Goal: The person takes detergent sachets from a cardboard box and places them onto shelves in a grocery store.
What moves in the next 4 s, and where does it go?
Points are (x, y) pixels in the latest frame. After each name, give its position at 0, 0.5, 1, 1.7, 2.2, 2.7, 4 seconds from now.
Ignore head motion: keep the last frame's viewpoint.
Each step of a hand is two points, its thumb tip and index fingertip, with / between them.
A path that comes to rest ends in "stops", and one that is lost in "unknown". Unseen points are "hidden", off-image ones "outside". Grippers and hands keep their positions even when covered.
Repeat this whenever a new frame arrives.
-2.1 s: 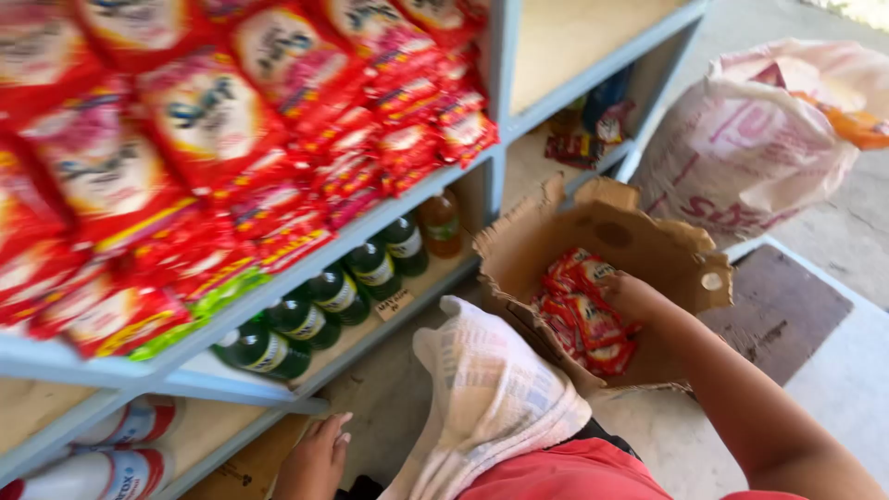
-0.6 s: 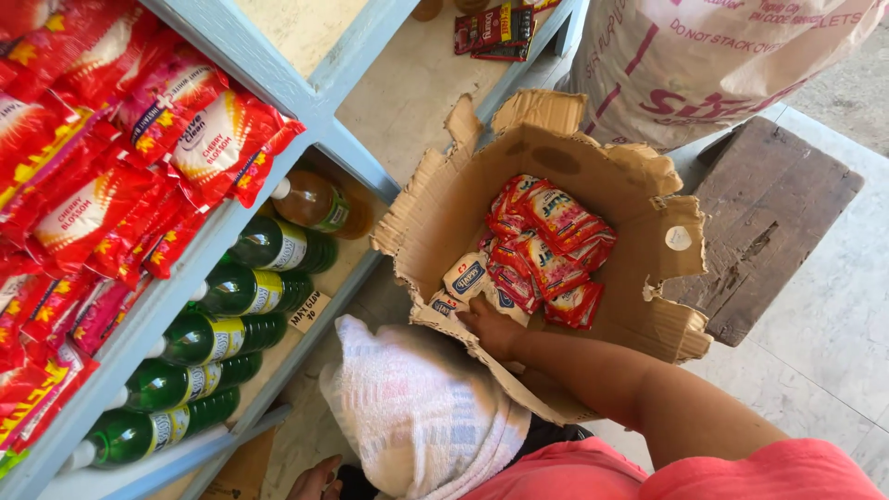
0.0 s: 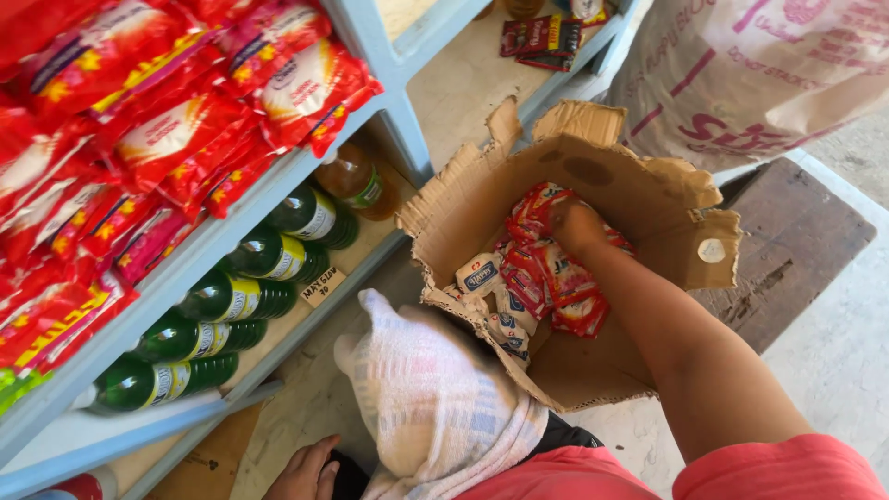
red Surf detergent sachet strip: hidden (530, 218) (538, 210) outside outside outside (255, 473)
left hand: (331, 464)/(333, 438) (334, 471)/(336, 445) (341, 462)/(345, 431) outside/(277, 439) outside outside outside/(247, 497)
right hand: (555, 222)/(552, 220) (517, 243)/(531, 212) (541, 202)/(542, 190) outside outside outside (235, 427)/(214, 421)

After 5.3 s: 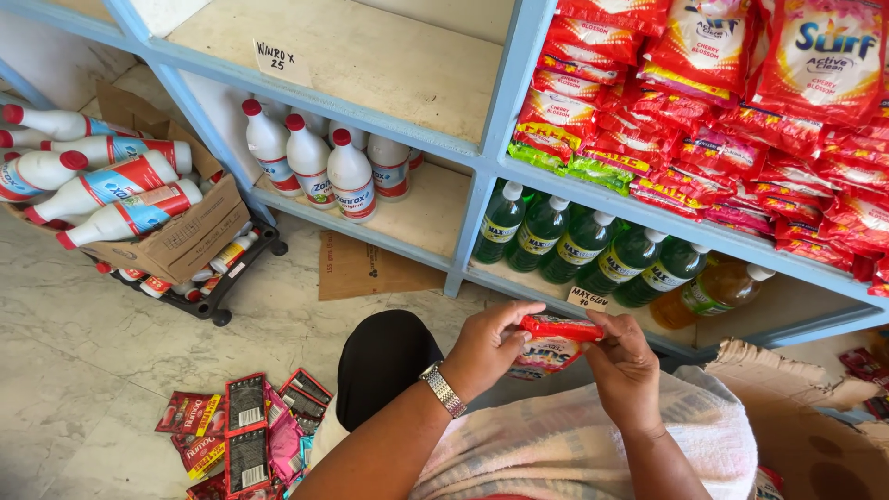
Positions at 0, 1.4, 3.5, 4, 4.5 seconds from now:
red Surf detergent sachet strip: (553, 343) (578, 335) (617, 312) (573, 303) (551, 281)
left hand: (527, 337)/(542, 306) (540, 326)/(553, 315) unknown
right hand: (585, 347)/(590, 314) (598, 335)/(594, 320) (615, 329)/(621, 297) (586, 313)/(592, 291) (547, 353)/(557, 307)

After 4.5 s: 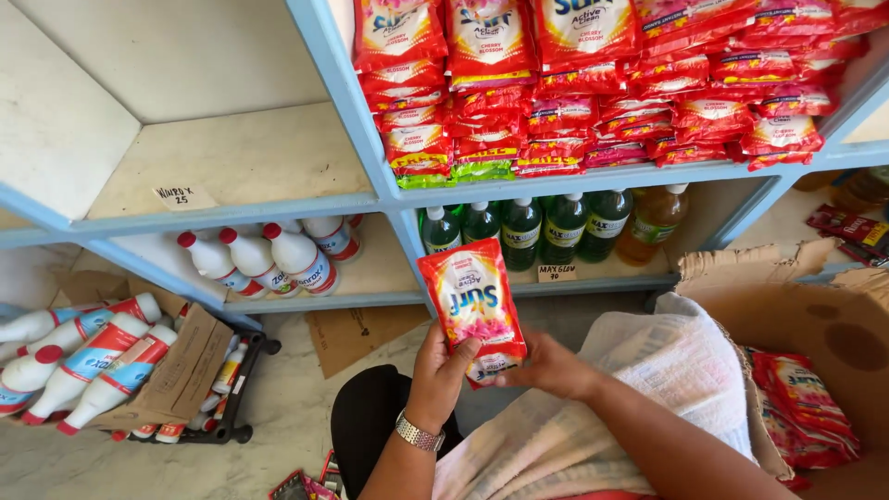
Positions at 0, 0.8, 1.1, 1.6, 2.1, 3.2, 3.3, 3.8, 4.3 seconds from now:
red Surf detergent sachet strip: (474, 311) (487, 339) (502, 309) (517, 236) (540, 294) (454, 324) (566, 361) (645, 321) (629, 337)
left hand: (475, 341)/(472, 316) (483, 355)/(480, 331) (479, 364)/(476, 328) (475, 327)/(473, 307) (476, 304)/(482, 289) (563, 362)/(600, 349) (573, 352)/(621, 333) (610, 308)/(664, 246) (600, 334)/(638, 284)
right hand: (501, 380)/(495, 330) (498, 365)/(489, 335) (515, 333)/(506, 301) (540, 244)/(530, 213) (584, 351)/(587, 264) (546, 327)/(539, 307) (541, 347)/(557, 292) (628, 342)/(579, 308) (615, 333)/(617, 302)

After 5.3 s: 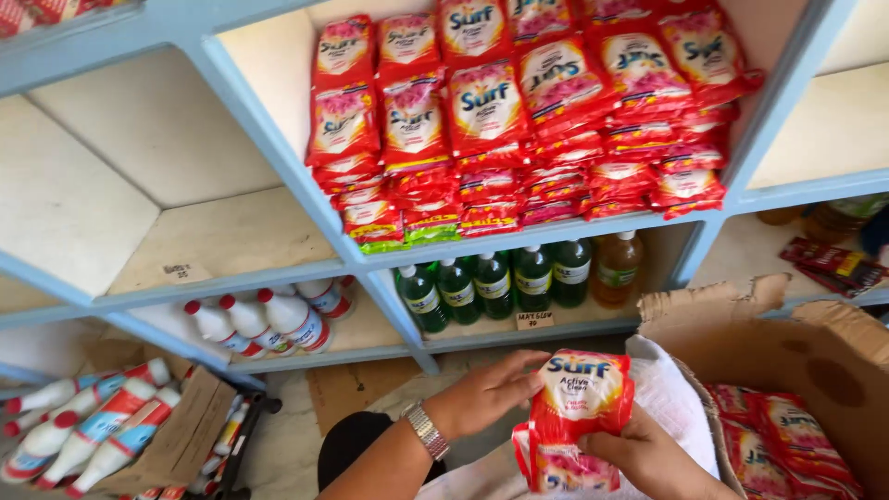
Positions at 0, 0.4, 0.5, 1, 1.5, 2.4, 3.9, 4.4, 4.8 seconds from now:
red Surf detergent sachet strip: (575, 419) (576, 406) (584, 379) (690, 130) (649, 86) (634, 98) hidden hidden hidden
left hand: (537, 380)/(547, 361) (564, 371)/(567, 328) (567, 342)/(569, 305) (619, 84)/(616, 44) (566, 2)/outside (489, 112)/(493, 76) (419, 439)/(423, 431) unknown
right hand: (588, 442)/(572, 407) (609, 433)/(596, 385) (615, 417)/(604, 364) (695, 160)/(710, 79) (638, 34)/(642, 5) (572, 48)/(570, 9) (697, 480)/(698, 478) (729, 494)/(729, 476) outside/(712, 487)

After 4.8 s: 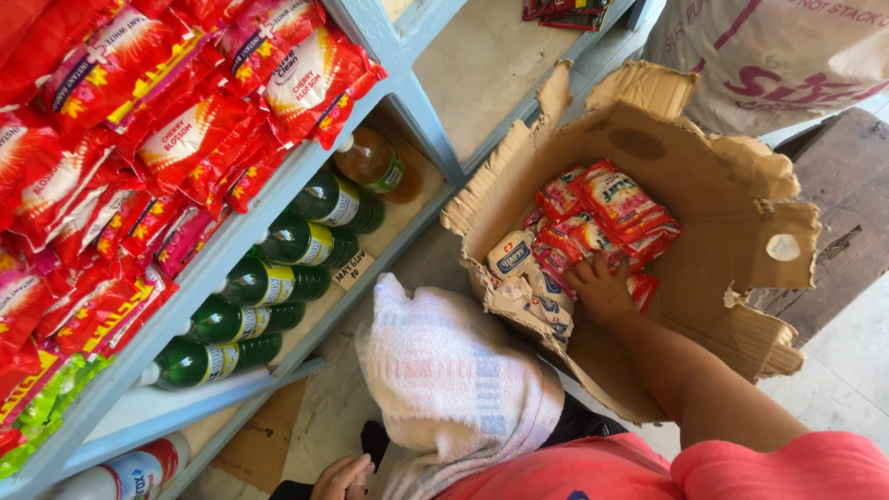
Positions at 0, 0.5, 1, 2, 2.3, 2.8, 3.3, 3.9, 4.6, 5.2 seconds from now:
pink Surf detergent sachet strip: hidden (559, 246) (238, 414) outside (296, 469) outside (291, 498) outside outside (257, 492)
right hand: (583, 292)/(568, 271) (578, 227)/(573, 221) (328, 410)/(310, 445) (270, 490)/(258, 427) (316, 389)/(297, 372) (296, 471)/(283, 440) (325, 460)/(329, 436) (305, 470)/(301, 450) outside (278, 474)/(270, 452)

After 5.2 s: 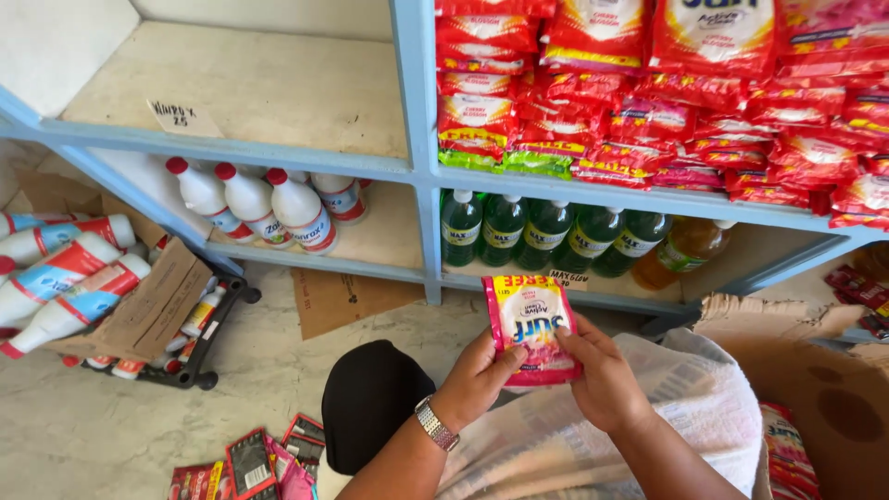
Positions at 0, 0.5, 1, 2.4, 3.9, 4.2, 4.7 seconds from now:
pink Surf detergent sachet strip: (532, 328) (543, 339) (559, 346) (643, 244) (728, 42) (765, 17) (758, 34)
left hand: (521, 350)/(529, 328) (529, 357)/(529, 329) (532, 364)/(533, 339) (573, 325)/(575, 282) (622, 282)/(634, 278) (558, 297)/(571, 293) (552, 327)/(563, 319)
right hand: (561, 334)/(546, 317) (558, 349)/(556, 314) (593, 320)/(578, 306) (697, 204)/(682, 198) outside outside outside

